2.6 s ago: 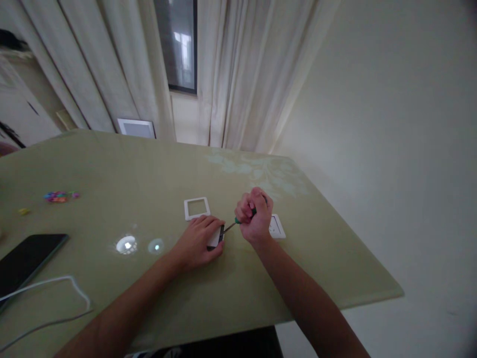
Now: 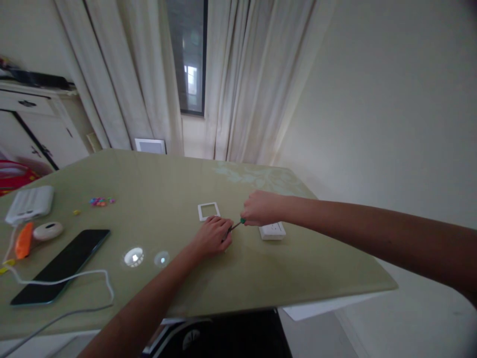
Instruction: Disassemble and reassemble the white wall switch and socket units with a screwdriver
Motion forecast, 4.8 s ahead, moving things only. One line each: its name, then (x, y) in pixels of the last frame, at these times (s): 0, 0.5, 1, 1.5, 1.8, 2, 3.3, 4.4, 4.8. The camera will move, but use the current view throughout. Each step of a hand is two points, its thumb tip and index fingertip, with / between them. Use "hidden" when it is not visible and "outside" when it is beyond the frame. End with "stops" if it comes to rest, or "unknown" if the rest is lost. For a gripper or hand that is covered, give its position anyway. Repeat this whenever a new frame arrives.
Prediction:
green-handled screwdriver: (243, 221) (255, 225) (246, 222) (243, 217) (251, 221) (254, 226) (252, 223) (264, 231) (231, 224)
white switch rocker cover: (226, 233) (226, 233) (226, 233) (226, 233) (226, 233) (226, 233) (226, 233) (213, 211) (202, 218)
left hand: (229, 234)/(232, 230) (229, 234)/(233, 228) (230, 236)/(231, 230) (229, 234)/(230, 231) (229, 235)/(230, 231) (229, 237)/(229, 231) (234, 237)/(235, 225) (222, 214)/(215, 206) (208, 220)/(210, 211)
right hand: (246, 223)/(249, 223) (254, 230)/(259, 232) (251, 219)/(253, 222) (246, 221)/(252, 215) (250, 227)/(258, 224) (256, 231)/(260, 227) (252, 221)/(257, 221) (260, 234)/(263, 241) (218, 240)/(225, 217)

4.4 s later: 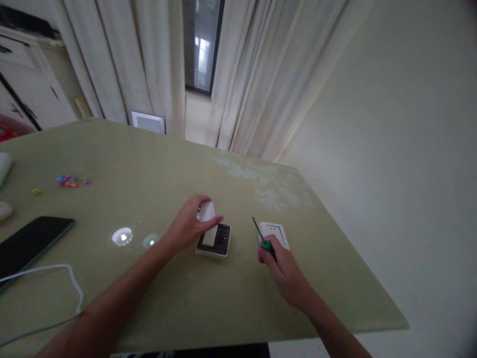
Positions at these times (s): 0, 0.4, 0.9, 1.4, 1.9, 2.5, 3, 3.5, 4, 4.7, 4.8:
green-handled screwdriver: (265, 244) (226, 228) (233, 222) (269, 213) (251, 223) (248, 222) (251, 225) (250, 227) (251, 226) (253, 222) (260, 220)
white switch rocker cover: (206, 211) (194, 215) (188, 215) stops
white switch back box: (213, 251) (211, 251) (216, 251) (225, 247) (225, 245) (222, 250) stops
left hand: (217, 215)/(210, 203) (200, 217)/(204, 207) (205, 220)/(205, 208) (231, 247)/(227, 225) (228, 242)/(226, 223) (226, 236)/(229, 223) (224, 232)/(229, 223) (224, 232)/(229, 222) (224, 232)/(229, 223) (226, 238)/(224, 217) (219, 240)/(220, 217)
right hand: (261, 247)/(262, 255) (209, 247)/(220, 218) (233, 227)/(228, 215) (273, 208)/(286, 208) (254, 210)/(262, 219) (254, 206)/(263, 216) (257, 211)/(267, 221) (256, 212)/(267, 222) (256, 212)/(267, 222) (260, 208)/(272, 217) (266, 206)/(277, 217)

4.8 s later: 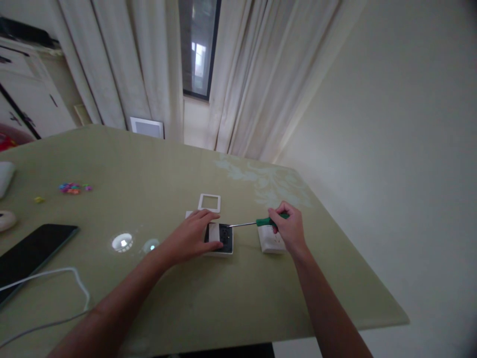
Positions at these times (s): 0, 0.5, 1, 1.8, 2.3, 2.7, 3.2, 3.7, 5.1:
green-handled screwdriver: (261, 222) (270, 214) (281, 216) (262, 222) (245, 213) (247, 220) (252, 219) (257, 218) (259, 220)
white switch rocker cover: (214, 233) (206, 220) (200, 219) stops
black switch module: (222, 239) (222, 239) (222, 239) (224, 239) (225, 241) (228, 242) (236, 246) (243, 241) (242, 241)
white switch back box: (221, 254) (221, 254) (221, 254) (234, 244) (235, 247) (239, 246) (244, 250) (249, 247) (248, 246)
left hand: (221, 243)/(221, 220) (217, 228)/(213, 214) (203, 220)/(204, 216) (230, 252)/(231, 228) (232, 259)/(232, 230) (235, 260)/(233, 230) (240, 255)/(238, 236) (247, 249)/(243, 234) (247, 250)/(243, 234)
right hand: (266, 208)/(278, 218) (277, 218)/(276, 214) (280, 225)/(272, 217) (262, 206)/(272, 205) (236, 208)/(241, 206) (242, 214)/(242, 216) (246, 200)/(256, 207) (253, 201)/(255, 204) (260, 200)/(259, 205)

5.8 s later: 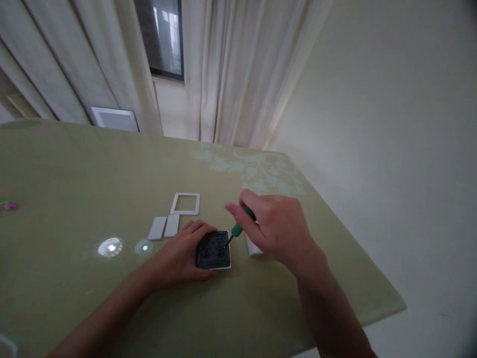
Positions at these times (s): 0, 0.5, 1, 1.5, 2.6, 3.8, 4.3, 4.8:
green-handled screwdriver: (238, 229) (240, 227) (241, 223) (226, 224) (226, 224) (223, 229) stops
black switch module: (213, 250) (215, 250) (215, 250) (219, 249) (222, 254) stops
left hand: (212, 270)/(220, 236) (215, 269)/(220, 235) (211, 272)/(219, 228) (222, 268)/(223, 232) stops
right hand: (234, 208)/(240, 214) (233, 207)/(242, 208) (234, 203)/(243, 205) (234, 203)/(232, 208) (209, 216)/(225, 220) (220, 219)/(222, 220) (218, 214)/(223, 216) (218, 216)/(217, 216)

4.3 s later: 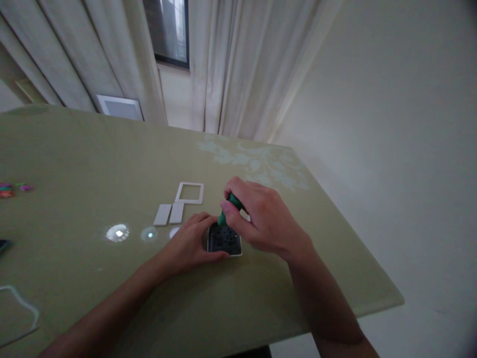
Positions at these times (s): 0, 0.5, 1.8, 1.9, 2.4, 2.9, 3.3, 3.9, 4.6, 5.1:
green-handled screwdriver: (224, 216) (224, 216) (226, 211) (227, 210) (230, 207) (235, 209) (224, 204) (221, 204) (244, 198) (238, 202)
left hand: (225, 253)/(224, 225) (226, 253)/(225, 226) (223, 231)/(225, 229) (225, 228)/(224, 234) (225, 230)/(224, 226) (226, 227)/(224, 227) (225, 224)/(220, 226) (224, 225)/(217, 228) (229, 258)/(229, 219) (223, 256)/(225, 225)
right hand: (223, 202)/(227, 204) (222, 203)/(221, 204) (218, 208)/(213, 202) (213, 206)/(212, 199) (213, 205)/(216, 184) (213, 204)/(217, 180) (209, 207)/(213, 182) (209, 208)/(212, 181) (237, 192)/(238, 170) (231, 197)/(231, 178)

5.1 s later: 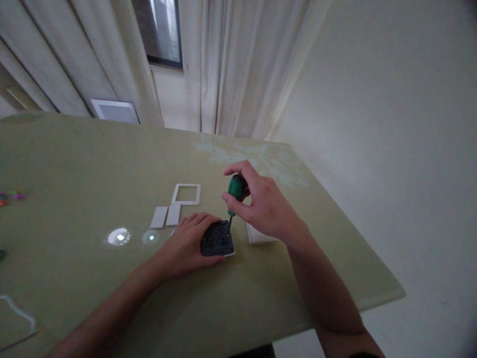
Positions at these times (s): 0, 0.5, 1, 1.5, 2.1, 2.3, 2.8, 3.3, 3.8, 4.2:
green-handled screwdriver: (233, 202) (233, 202) (227, 212) (234, 206) (234, 208) (236, 206) (243, 202) (233, 200) (228, 221) (229, 226)
black switch module: (217, 239) (216, 238) (209, 236) (213, 237) (213, 237) (210, 238) (210, 238) (201, 220) (199, 212) (197, 211)
left hand: (222, 256)/(223, 225) (221, 254)/(222, 224) (215, 254)/(217, 221) (227, 226)/(227, 225) (228, 238)/(222, 219) (214, 256)/(218, 223) (212, 254)/(212, 225) (211, 236)/(203, 206) (211, 223)/(200, 195) (211, 224)/(199, 192)
right hand: (226, 197)/(224, 178) (226, 197)/(225, 176) (219, 202)/(225, 200) (218, 202)/(222, 196) (217, 201)/(218, 191) (220, 195)/(221, 185) (230, 187)/(234, 173) (237, 202)/(236, 199) (231, 234)/(224, 215) (221, 201)/(221, 202)

